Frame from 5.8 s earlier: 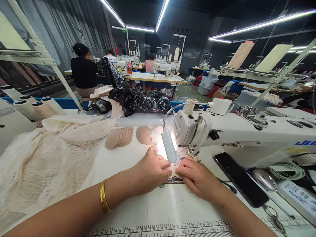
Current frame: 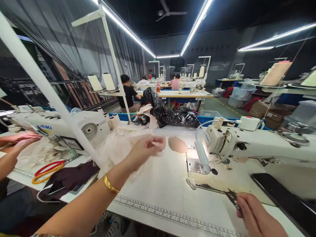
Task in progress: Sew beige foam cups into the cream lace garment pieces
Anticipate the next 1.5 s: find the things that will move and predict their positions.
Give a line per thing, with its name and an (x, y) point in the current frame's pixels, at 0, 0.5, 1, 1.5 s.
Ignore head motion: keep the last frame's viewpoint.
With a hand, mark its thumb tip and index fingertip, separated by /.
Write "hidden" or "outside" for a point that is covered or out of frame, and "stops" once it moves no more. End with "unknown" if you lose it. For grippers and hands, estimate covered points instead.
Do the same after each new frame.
sheer cream lace piece: (154, 158) (182, 187) (180, 180) (199, 198)
metal scissors: (219, 189) (193, 180) (244, 192) (271, 201)
left hand: (161, 146)/(162, 139) (191, 195)/(194, 169) (168, 173)/(174, 170) (193, 168)/(192, 175)

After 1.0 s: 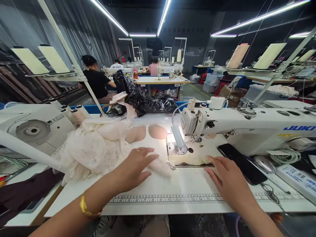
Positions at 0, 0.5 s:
sheer cream lace piece: (159, 167) (176, 180)
metal scissors: (211, 165) (230, 168)
left hand: (147, 164)/(153, 159) (169, 154)/(170, 160)
right hand: (207, 168)/(206, 159) (177, 167)/(177, 172)

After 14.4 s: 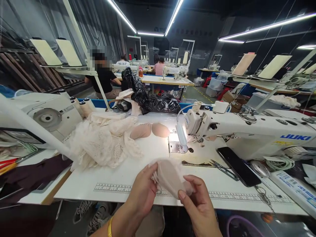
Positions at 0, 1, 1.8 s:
sheer cream lace piece: (170, 178) (175, 178) (181, 182)
beige foam cup: (171, 178) (179, 179) (179, 181)
left hand: (159, 161)/(160, 161) (167, 162)/(168, 162) (186, 195)/(189, 189)
right hand: (183, 189)/(184, 178) (193, 190)/(196, 182) (192, 182)/(190, 175)

